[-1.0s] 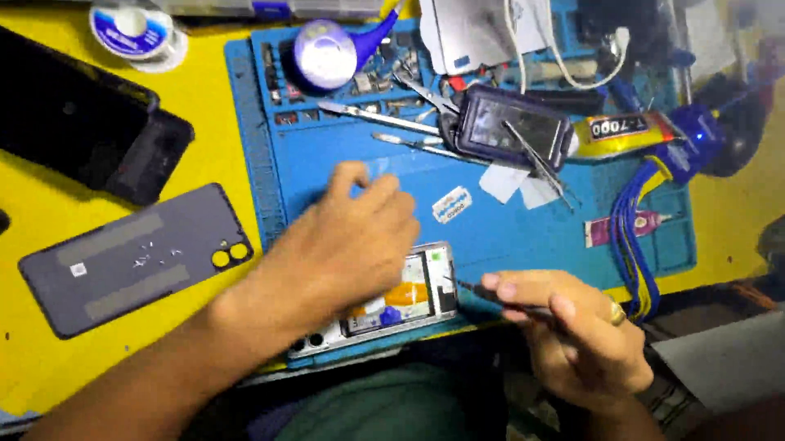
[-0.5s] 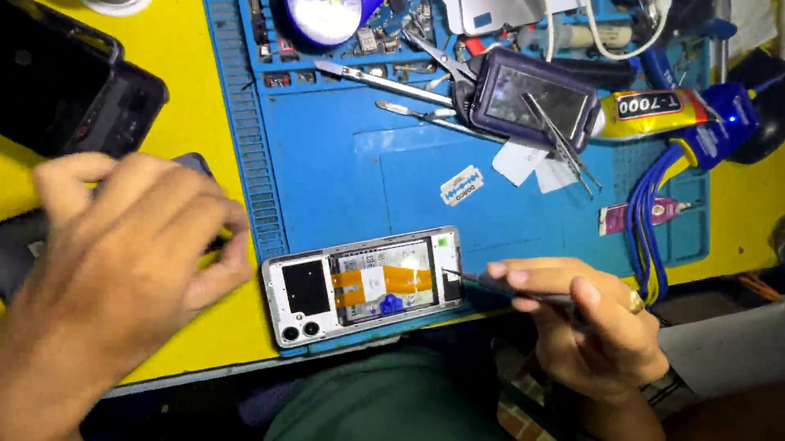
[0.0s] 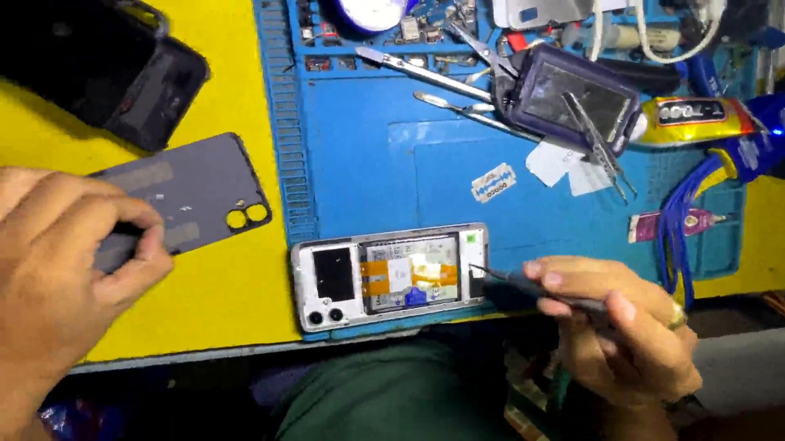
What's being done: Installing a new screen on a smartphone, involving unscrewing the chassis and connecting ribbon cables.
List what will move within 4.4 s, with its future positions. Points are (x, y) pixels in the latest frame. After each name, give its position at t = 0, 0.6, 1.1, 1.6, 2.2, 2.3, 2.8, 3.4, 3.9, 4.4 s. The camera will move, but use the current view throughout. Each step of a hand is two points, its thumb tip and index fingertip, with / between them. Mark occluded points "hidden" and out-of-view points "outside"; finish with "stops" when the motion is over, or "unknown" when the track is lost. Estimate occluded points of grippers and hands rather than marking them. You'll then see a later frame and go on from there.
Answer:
dark precision screwdriver: (547, 290) (515, 305) (545, 300) (591, 318) (576, 314) (575, 313) (550, 316) (538, 315) (541, 327) (563, 355)
left hand: (142, 221)/(146, 226) (133, 207)/(130, 215) (464, 256)/(451, 276) (474, 265)/(460, 288) (493, 255)/(467, 278) (488, 249)/(462, 276) (441, 238)/(427, 266) (113, 210)/(104, 224) (314, 249)/(301, 258) (474, 275)/(462, 293)
right hand: (551, 301)/(610, 303) (505, 338)/(537, 313) (566, 348)/(585, 304) (584, 354)/(621, 328) (583, 316)/(645, 313) (582, 315)/(644, 312) (529, 320)/(573, 338) (555, 344)/(580, 316) (560, 348)/(556, 344) (540, 384)/(571, 378)

